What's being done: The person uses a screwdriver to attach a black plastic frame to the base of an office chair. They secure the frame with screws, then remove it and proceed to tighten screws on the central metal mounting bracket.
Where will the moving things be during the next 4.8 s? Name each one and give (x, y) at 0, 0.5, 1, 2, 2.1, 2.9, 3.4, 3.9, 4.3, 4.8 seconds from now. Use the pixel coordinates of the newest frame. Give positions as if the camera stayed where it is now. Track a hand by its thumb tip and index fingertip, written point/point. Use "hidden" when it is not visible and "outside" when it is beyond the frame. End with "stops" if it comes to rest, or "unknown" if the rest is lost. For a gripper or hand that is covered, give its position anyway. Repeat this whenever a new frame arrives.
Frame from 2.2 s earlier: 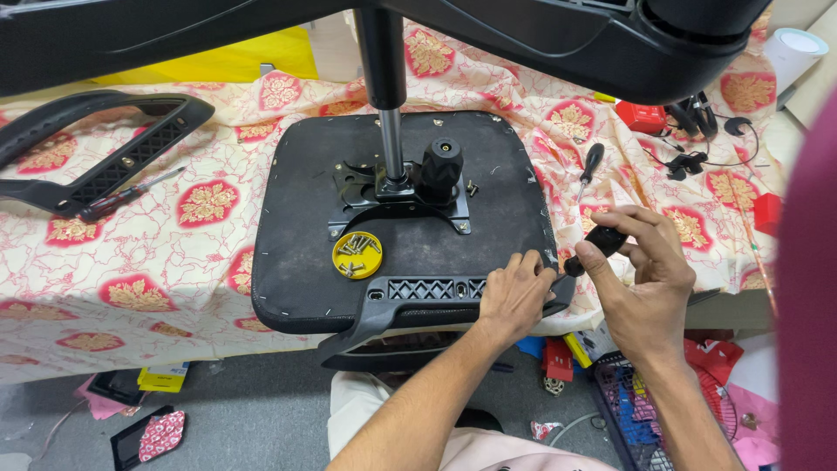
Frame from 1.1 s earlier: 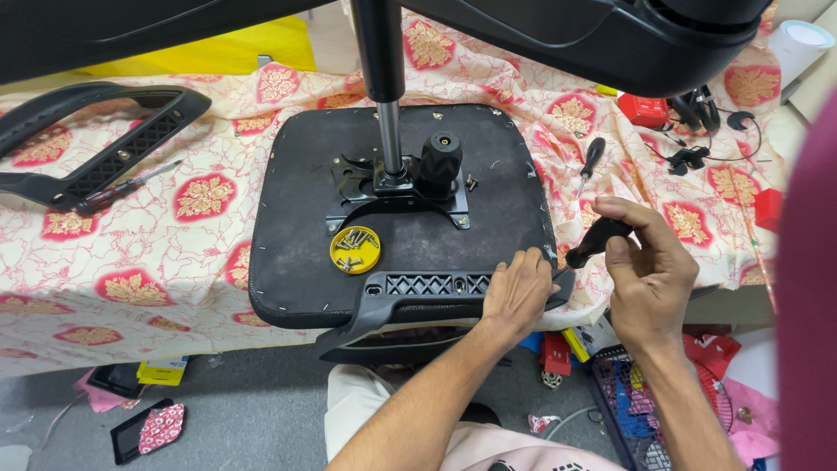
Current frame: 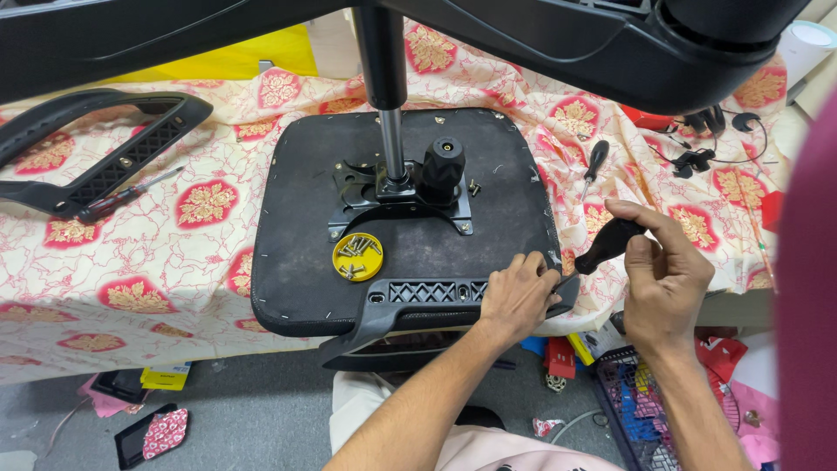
large black-handled screwdriver: (599, 250) (592, 248) (580, 247) (584, 246) stops
right hand: (626, 230)/(618, 205) (620, 223)/(606, 201) (597, 225)/(591, 205) (612, 230)/(603, 211) (582, 236)/(595, 213) (595, 234)/(607, 206) (589, 242)/(604, 215) (609, 241)/(604, 215) (611, 244)/(608, 217) (602, 241)/(614, 211)

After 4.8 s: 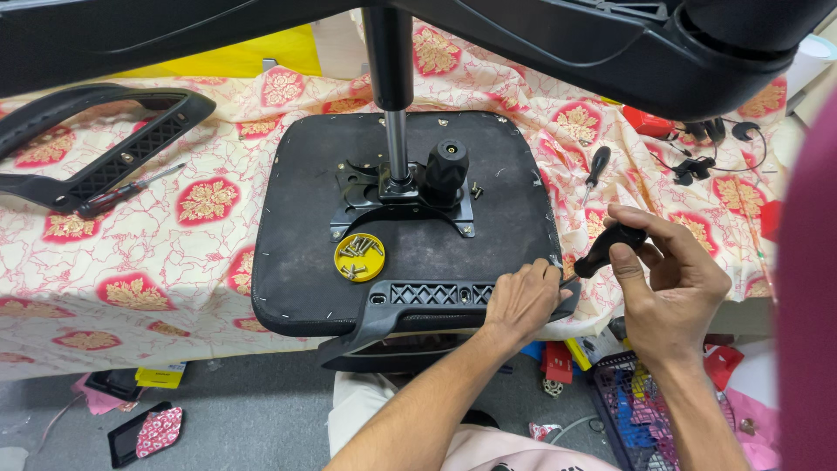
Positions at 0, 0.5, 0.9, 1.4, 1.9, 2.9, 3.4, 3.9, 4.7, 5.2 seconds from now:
large black-handled screwdriver: (598, 254) (603, 251) (620, 233) (571, 267) (602, 362) (529, 365) (439, 367) (453, 360) (474, 322) (569, 263)
black plastic armrest frame: (433, 314) (436, 314) (440, 318) (440, 318) (441, 318) (432, 386) (211, 428) outside (158, 226) (165, 229)
black five-star wheeled chair base: (386, 4) (386, 4) (386, 4) (386, 4) (386, 4) (386, 4) (386, 4) (386, 4) (386, 4) outside
small metal screw: hidden (538, 283) (495, 260) (356, 252) (353, 253) hidden hidden hidden hidden hidden
left hand: (569, 296)/(549, 286) (543, 286)/(534, 288) (493, 265)/(493, 262) (368, 245)/(361, 245) (362, 251)/(352, 251) (415, 404)/(422, 365) outside/(139, 434) (18, 352)/outside (231, 228)/(217, 214) (230, 243)/(221, 215)
right hand: (613, 246)/(625, 216) (625, 236)/(648, 210) (678, 216)/(711, 194) (600, 229)/(593, 208) (470, 357)/(469, 270) (441, 407)/(453, 376) (432, 387)/(428, 373) (439, 376)/(430, 364) (452, 334)/(443, 323) (582, 187)/(606, 136)

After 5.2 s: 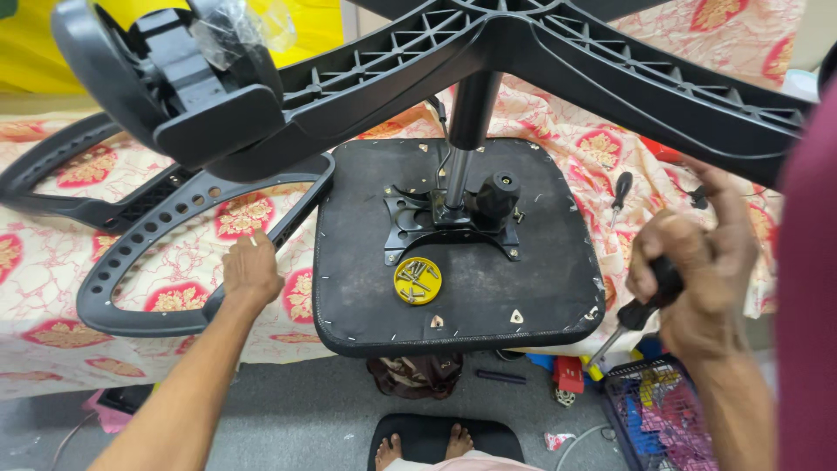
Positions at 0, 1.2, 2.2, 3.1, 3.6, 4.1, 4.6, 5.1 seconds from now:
large black-handled screwdriver: (649, 298) (664, 242) (562, 209) (549, 214) (539, 224) (528, 212) (522, 215) (527, 210)
black plastic armrest frame: (203, 249) (257, 133) stops
left hand: (262, 262)/(253, 233) (446, 257)/(443, 245) (515, 254)/(507, 251) stops
right hand: (672, 233)/(678, 183) (705, 196)/(686, 180) (555, 190)/(559, 185) (555, 200)/(560, 185) (558, 173)/(557, 215) (531, 185)/(528, 181) (531, 182)/(525, 189) (537, 195)/(530, 181)

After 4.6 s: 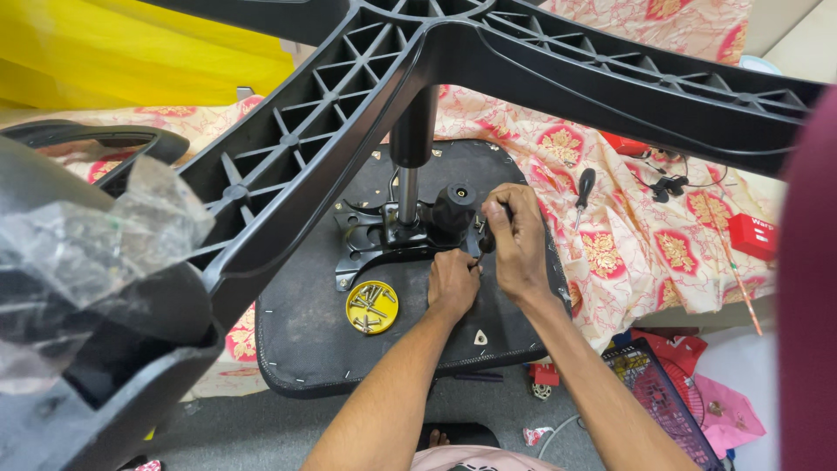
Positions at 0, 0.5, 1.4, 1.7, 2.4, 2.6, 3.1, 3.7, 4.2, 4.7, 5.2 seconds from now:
large black-handled screwdriver: (489, 235) (494, 231) (505, 224) (506, 226) (509, 227) (503, 230) (504, 227) (506, 226) (505, 228) (504, 226) (511, 224)
right hand: (496, 200)/(491, 206) (503, 214)/(495, 200) (515, 213)/(513, 189) (513, 211)/(512, 190) (519, 212)/(515, 193) (508, 211)/(511, 190) (513, 207)/(510, 190) (519, 210)/(511, 193) (502, 216)/(504, 194) (512, 219)/(503, 198) (525, 219)/(517, 195)

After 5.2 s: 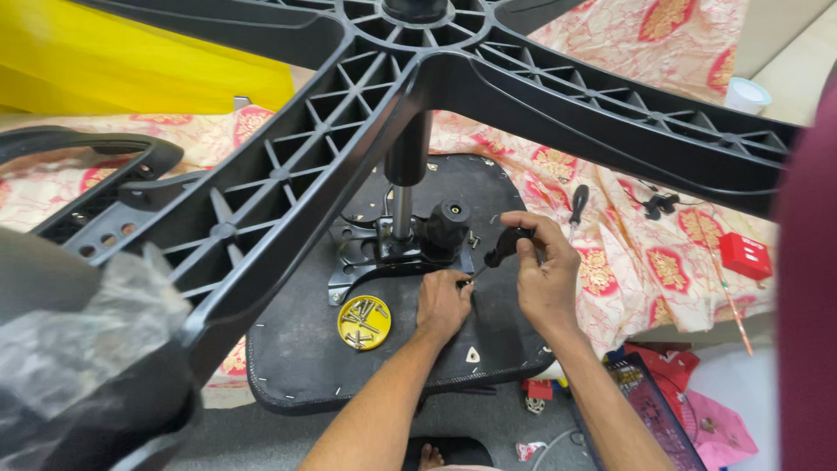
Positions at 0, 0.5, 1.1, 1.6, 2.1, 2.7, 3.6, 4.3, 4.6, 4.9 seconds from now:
large black-handled screwdriver: (502, 247) (495, 248) (482, 250) (483, 256) (492, 254) (500, 251) stops
right hand: (516, 242)/(508, 219) (506, 244)/(500, 218) (501, 235)/(483, 217) (474, 243)/(476, 221) (489, 235)/(489, 218) (509, 244)/(497, 224) (498, 244)/(497, 223) (519, 238)/(504, 222) (503, 242)/(499, 225) (510, 240)/(497, 221)

